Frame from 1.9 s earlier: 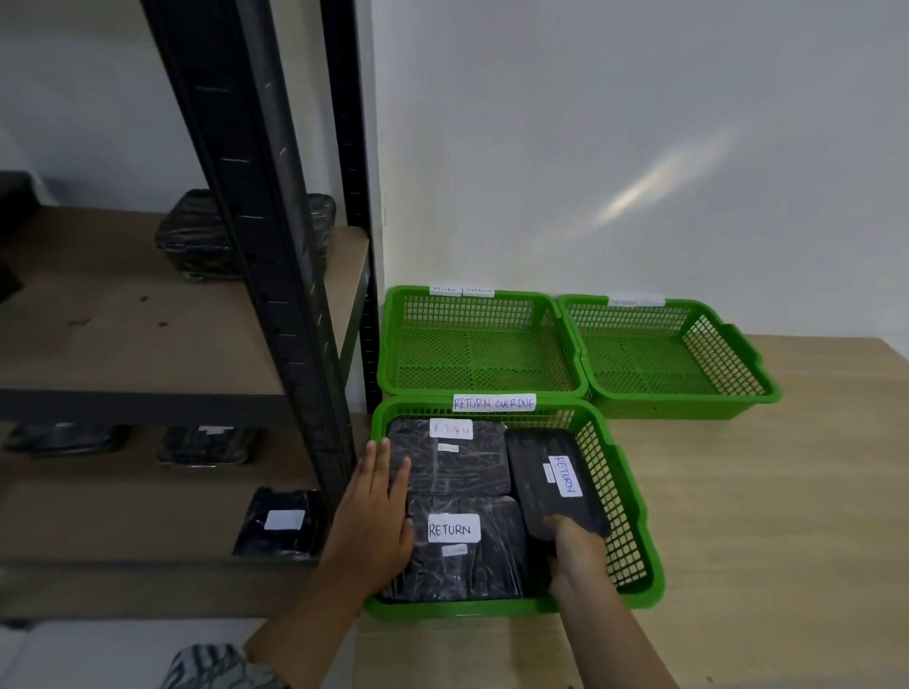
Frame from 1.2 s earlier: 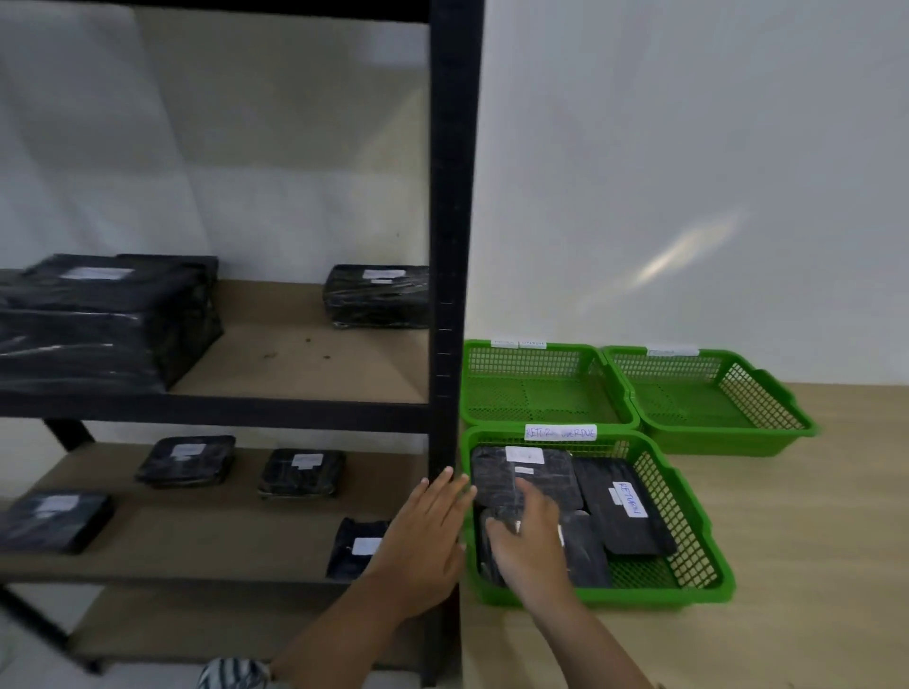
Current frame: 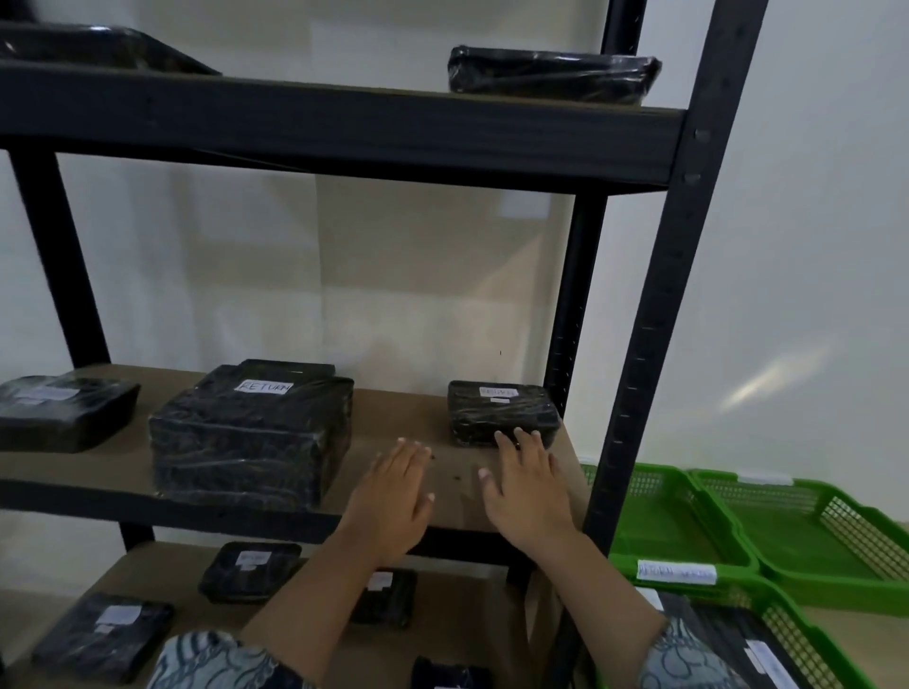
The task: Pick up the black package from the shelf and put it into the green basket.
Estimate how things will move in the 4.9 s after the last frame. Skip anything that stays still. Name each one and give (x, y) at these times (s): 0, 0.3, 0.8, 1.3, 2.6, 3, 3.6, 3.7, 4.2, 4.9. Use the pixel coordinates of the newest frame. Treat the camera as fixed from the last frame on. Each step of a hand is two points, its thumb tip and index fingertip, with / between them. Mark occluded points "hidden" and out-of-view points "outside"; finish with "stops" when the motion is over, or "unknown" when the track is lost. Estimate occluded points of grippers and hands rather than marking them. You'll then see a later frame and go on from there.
black plastic-wrapped package with RETURN label: (501, 412) (501, 412) (495, 412) (482, 419) (480, 465) (497, 539) outside outside (801, 672) (663, 518)
left hand: (434, 483)/(429, 432) (430, 482)/(422, 449) (424, 481)/(423, 448) (425, 480)/(424, 454) (406, 492)/(405, 479) (407, 579)/(409, 524) outside outside outside/(658, 645) (605, 560)/(580, 542)
right hand: (484, 463)/(500, 425) (504, 427)/(523, 402) (521, 414)/(542, 415) (499, 446)/(530, 413) (504, 500)/(555, 468) (538, 588)/(572, 547) outside outside outside (705, 522)/(719, 513)

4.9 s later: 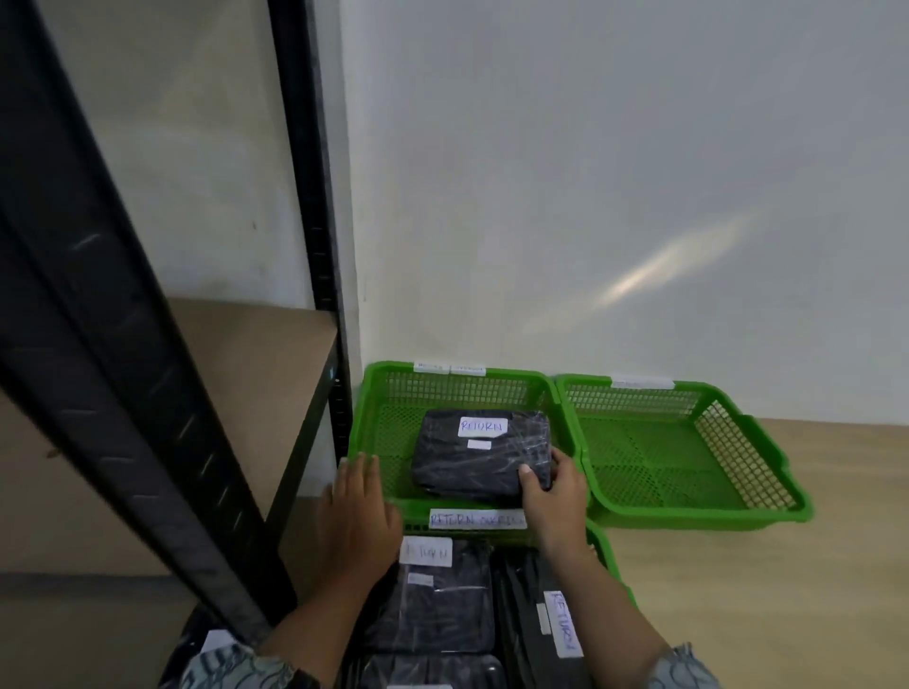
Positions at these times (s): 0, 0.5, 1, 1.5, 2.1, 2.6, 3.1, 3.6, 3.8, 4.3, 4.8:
black plastic-wrapped package with RETURN label: (481, 453) (445, 440) (424, 411) (426, 407) (420, 430) (420, 430) (420, 430) hidden hidden hidden hidden
left hand: (388, 513)/(373, 484) (381, 492)/(356, 464) (385, 488)/(361, 451) (380, 494)/(364, 466) (397, 640)/(390, 557) outside outside outside outside outside outside
right hand: (523, 464)/(551, 447) (449, 459)/(497, 428) (419, 429)/(478, 398) (427, 417)/(476, 386) (421, 605)/(439, 547) outside outside outside outside outside outside

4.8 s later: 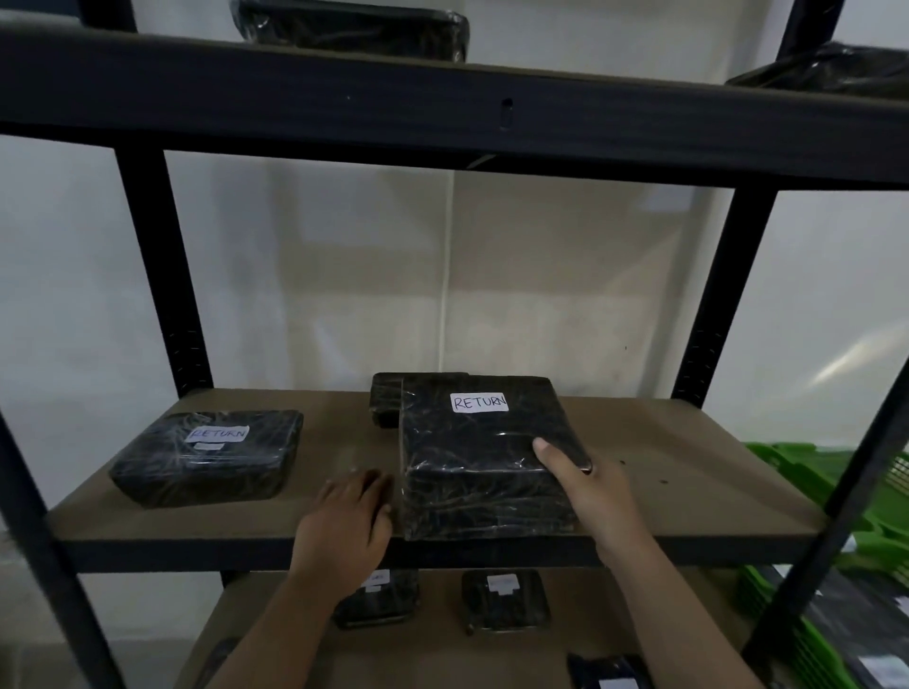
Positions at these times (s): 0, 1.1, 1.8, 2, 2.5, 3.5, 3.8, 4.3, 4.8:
large black wrapped box with RETURN label: (487, 455) (538, 428) (584, 441) stops
smooth black package with RETURN label: (405, 393) (405, 393) (405, 393) (405, 393) (420, 399) (415, 405) (413, 405) (413, 429) (444, 504)
left hand: (386, 504)/(386, 486) (384, 503)/(381, 485) (391, 499)/(388, 469) (383, 487)/(380, 454) (375, 487)/(375, 453) (374, 488)/(375, 454) (373, 489)/(374, 454) (370, 489)/(373, 472) (367, 634)/(361, 565)
right hand: (535, 438)/(538, 437) (587, 436)/(595, 434) (624, 410)/(650, 403) (553, 381)/(568, 354) (434, 388)/(468, 374) (430, 426)/(462, 393) (425, 424)/(454, 396) (432, 437)/(464, 418) (488, 540)/(512, 500)

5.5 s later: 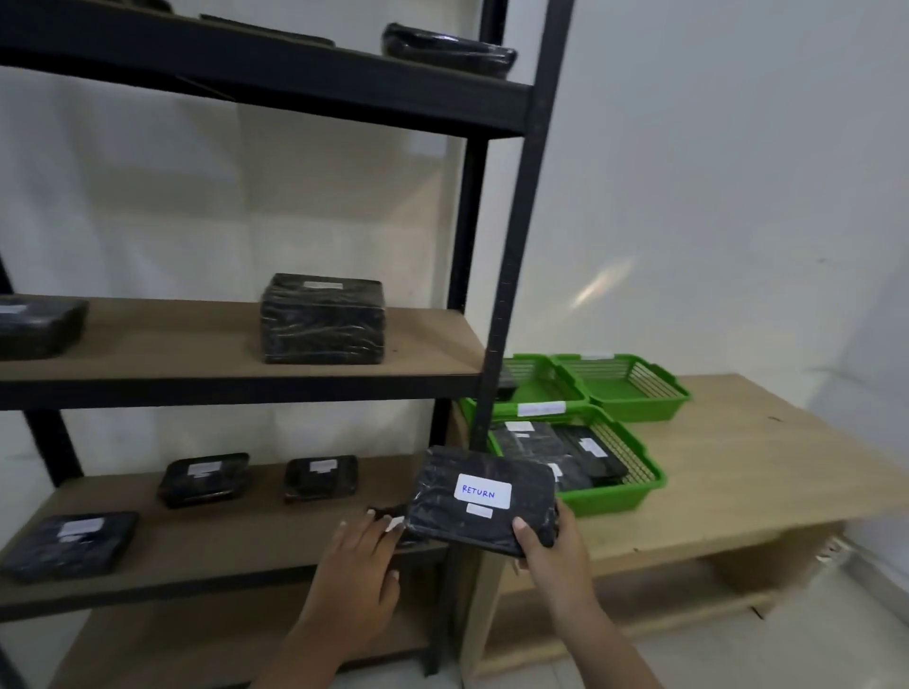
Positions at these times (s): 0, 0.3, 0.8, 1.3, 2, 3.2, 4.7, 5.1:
smooth black package with RETURN label: (481, 501) (567, 500) (593, 405) (560, 374) (515, 385) (502, 391) (511, 387) (511, 387)
left hand: (394, 581)/(396, 546) (475, 560)/(476, 532) (532, 438)/(535, 415) (522, 411)/(517, 398) (493, 407)/(465, 394) (498, 398)/(467, 390) (381, 473)/(356, 427) (268, 416)/(237, 381)
right hand: (509, 526)/(533, 498) (597, 523)/(618, 505) (613, 417)/(630, 409) (578, 382)/(588, 377) (527, 383)/(530, 388) (515, 396)/(520, 408) (395, 460)/(391, 420) (270, 417)/(267, 377)

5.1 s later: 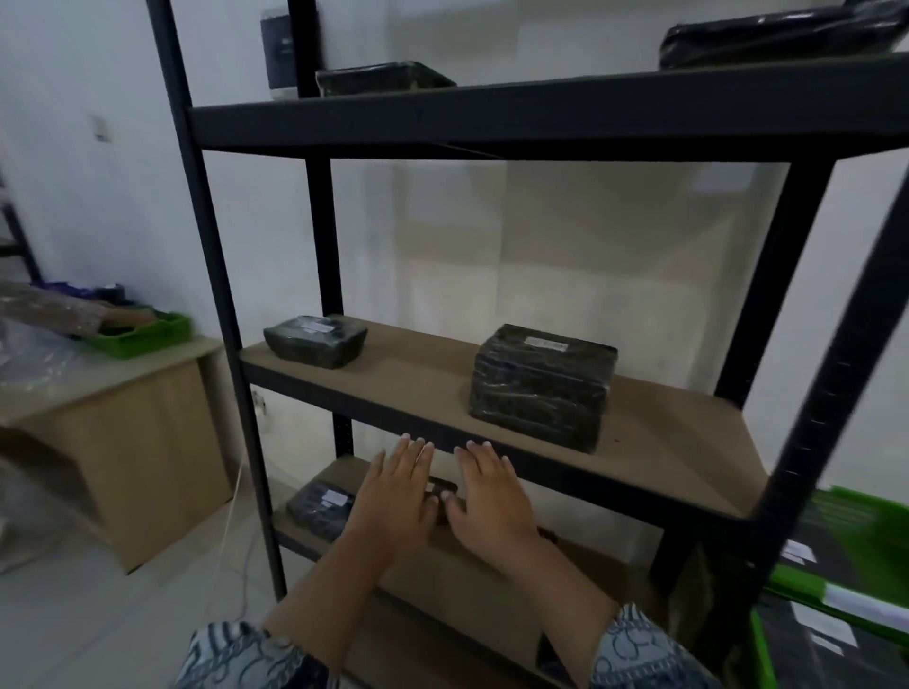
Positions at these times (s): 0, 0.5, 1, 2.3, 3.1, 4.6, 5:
shiny black wrapped package with RETURN label: (315, 340) (315, 340) (315, 340) (338, 334) (345, 334) (552, 634) outside
left hand: (441, 483)/(430, 433) (361, 399)/(362, 364) (284, 344)/(291, 321) (302, 350)/(315, 341) (293, 348)/(314, 348) (434, 632)/(459, 589) outside
right hand: (445, 483)/(457, 436) (377, 396)/(395, 365) (318, 343)/(341, 325) (349, 341)/(366, 335) (351, 342)/(375, 330) outside/(624, 676) outside

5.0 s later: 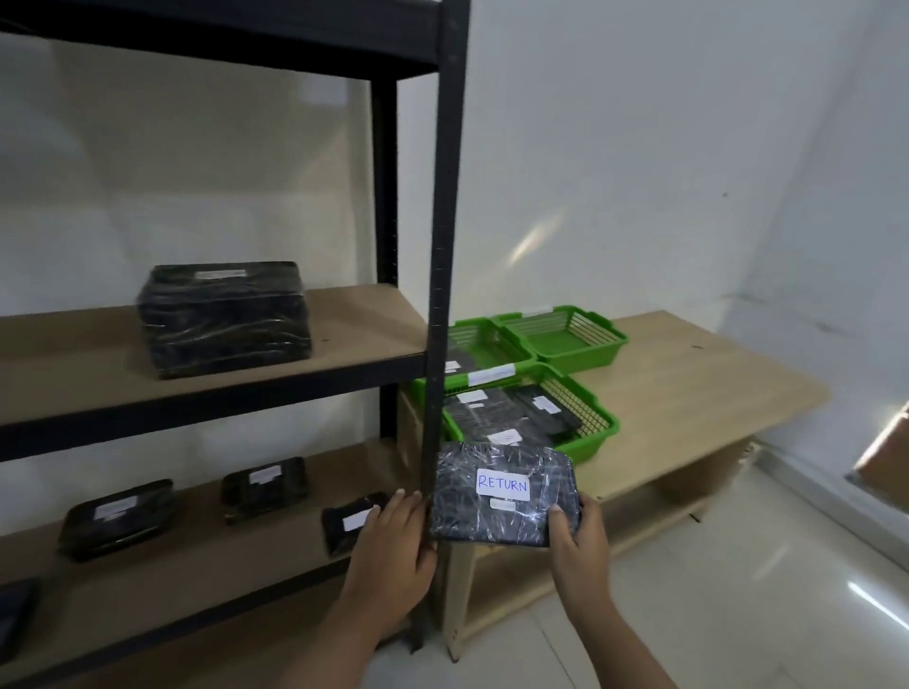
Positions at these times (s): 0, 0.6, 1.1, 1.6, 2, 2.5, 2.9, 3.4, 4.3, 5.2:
shiny black wrapped package with RETURN label: (504, 494) (548, 383) (505, 338) (490, 333) (482, 347) (481, 343) (481, 345) (481, 345) (481, 345) hidden
left hand: (428, 540)/(425, 496) (493, 415)/(487, 387) (468, 373)/(457, 355) (431, 371)/(401, 362) (433, 371)/(402, 364) (434, 368)/(403, 366) (473, 365)/(450, 345) (494, 431)/(481, 397) (344, 563)/(308, 539) (301, 580)/(289, 552)
right hand: (555, 509)/(559, 489) (585, 389)/(588, 385) (533, 338)/(538, 343) (497, 334)/(514, 347) (503, 340)/(509, 355) (480, 346)/(487, 356) (481, 346)/(482, 338) (493, 419)/(488, 399) (363, 503)/(355, 475) (349, 518)/(356, 500)

